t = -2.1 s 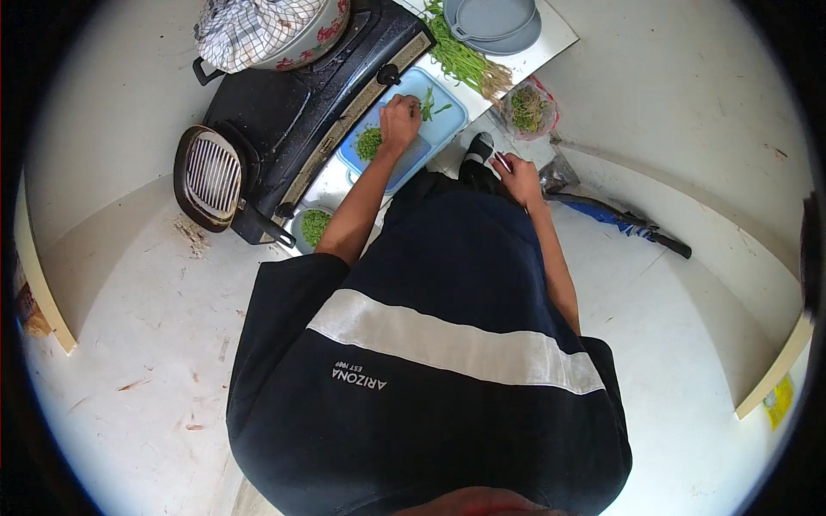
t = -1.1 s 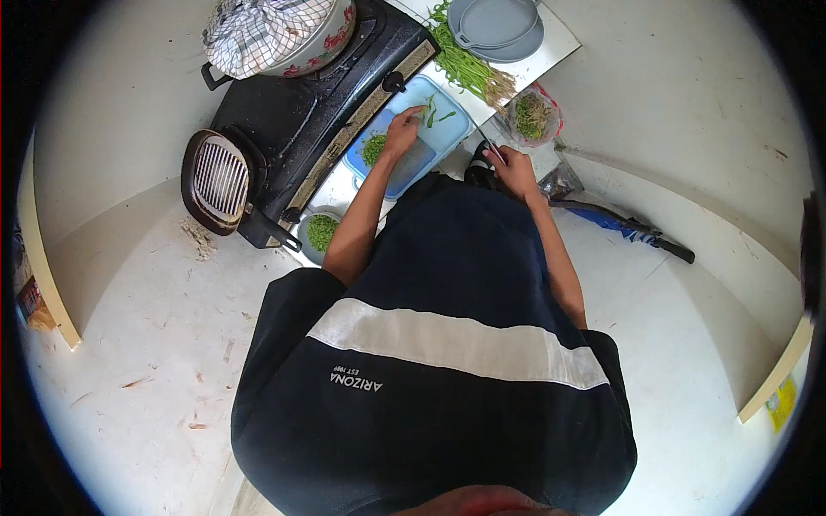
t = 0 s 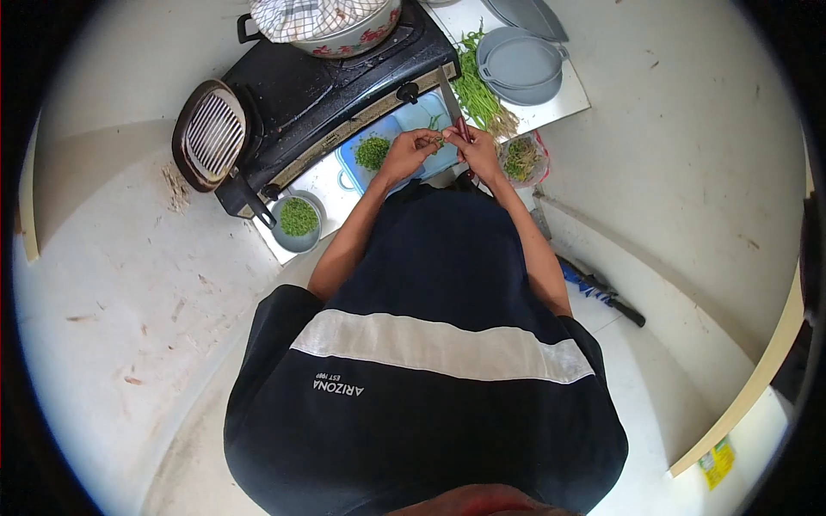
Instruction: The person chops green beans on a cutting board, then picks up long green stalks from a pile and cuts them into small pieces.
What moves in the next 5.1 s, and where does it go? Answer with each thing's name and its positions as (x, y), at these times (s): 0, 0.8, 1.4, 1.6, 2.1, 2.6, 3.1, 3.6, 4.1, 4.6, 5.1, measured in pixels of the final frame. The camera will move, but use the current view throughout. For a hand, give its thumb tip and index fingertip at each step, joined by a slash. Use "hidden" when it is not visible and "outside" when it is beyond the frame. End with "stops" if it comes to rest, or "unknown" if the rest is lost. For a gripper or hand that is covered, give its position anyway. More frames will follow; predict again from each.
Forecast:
red-handled kitchen knife: (453, 106) (447, 109) (428, 122) (429, 127) (439, 140) (453, 120) (473, 121) (478, 116) (461, 103) (443, 96) (432, 95)
thin green stalk with leaf: (439, 141) (431, 148) (418, 160) (418, 163) (420, 170) (414, 148) hidden hidden hidden hidden hidden
left hand: (438, 146)/(441, 137) (424, 161)/(426, 157) (418, 163)/(419, 151) (415, 166)/(417, 160) (414, 167)/(417, 167) (412, 147)/(413, 147) (420, 113)/(419, 113) (429, 121)/(422, 113) (434, 135)/(426, 119) (428, 146)/(422, 123) (423, 143)/(421, 131)
right hand: (444, 134)/(444, 135) (439, 136)/(441, 140) (423, 152)/(426, 153) (421, 156)/(424, 156) (429, 166)/(432, 167) (446, 141)/(449, 142) (470, 141)/(475, 137) (479, 137)/(482, 136) (457, 123)/(461, 133) (433, 128)/(436, 122) (428, 130)/(427, 122)

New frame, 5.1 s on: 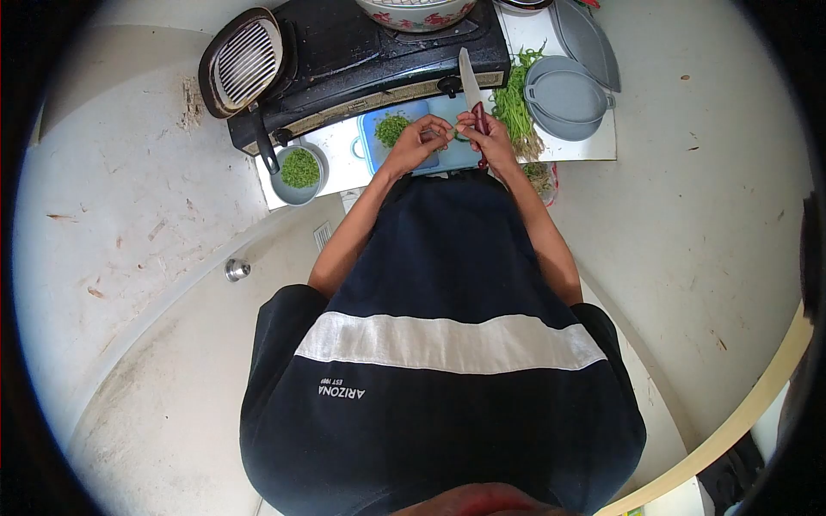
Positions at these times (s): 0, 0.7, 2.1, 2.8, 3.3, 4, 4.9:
red-handled kitchen knife: (474, 97) (469, 98) (455, 107) (434, 114) (423, 104) (397, 135) (401, 164)
small leafy green stalk: (454, 132) (455, 133) (454, 135) (436, 148) (412, 141) (400, 165) (386, 156)
left hand: (448, 140)/(451, 128) (447, 135)/(449, 132) (435, 134)/(429, 117) (430, 155)/(431, 153) (398, 156)/(401, 155) (386, 174)/(388, 160) (377, 166)/(379, 159)
right hand: (458, 129)/(459, 121) (459, 129)/(458, 122) (460, 134)/(463, 133) (436, 142)/(437, 141) (414, 136)/(419, 137) (396, 163)/(403, 164) (408, 180)/(422, 180)

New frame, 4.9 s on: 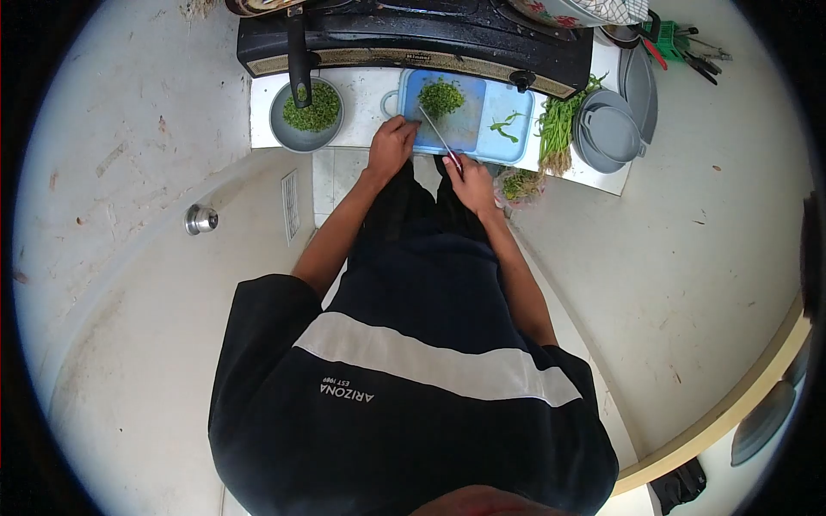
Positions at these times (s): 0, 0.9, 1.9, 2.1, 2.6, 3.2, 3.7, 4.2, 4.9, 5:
red-handled kitchen knife: (441, 139) (430, 135) (433, 138) (439, 138) (427, 133) (427, 131) (431, 137) (428, 129) (428, 137) (428, 136)
right hand: (447, 160)/(456, 163) (435, 158)/(448, 162) (439, 162)/(454, 167) (442, 163)/(455, 168) (432, 155)/(446, 159) (433, 155)/(447, 160) (436, 160)/(451, 163) (433, 152)/(446, 157) (430, 162)/(443, 165) (429, 158)/(441, 162)

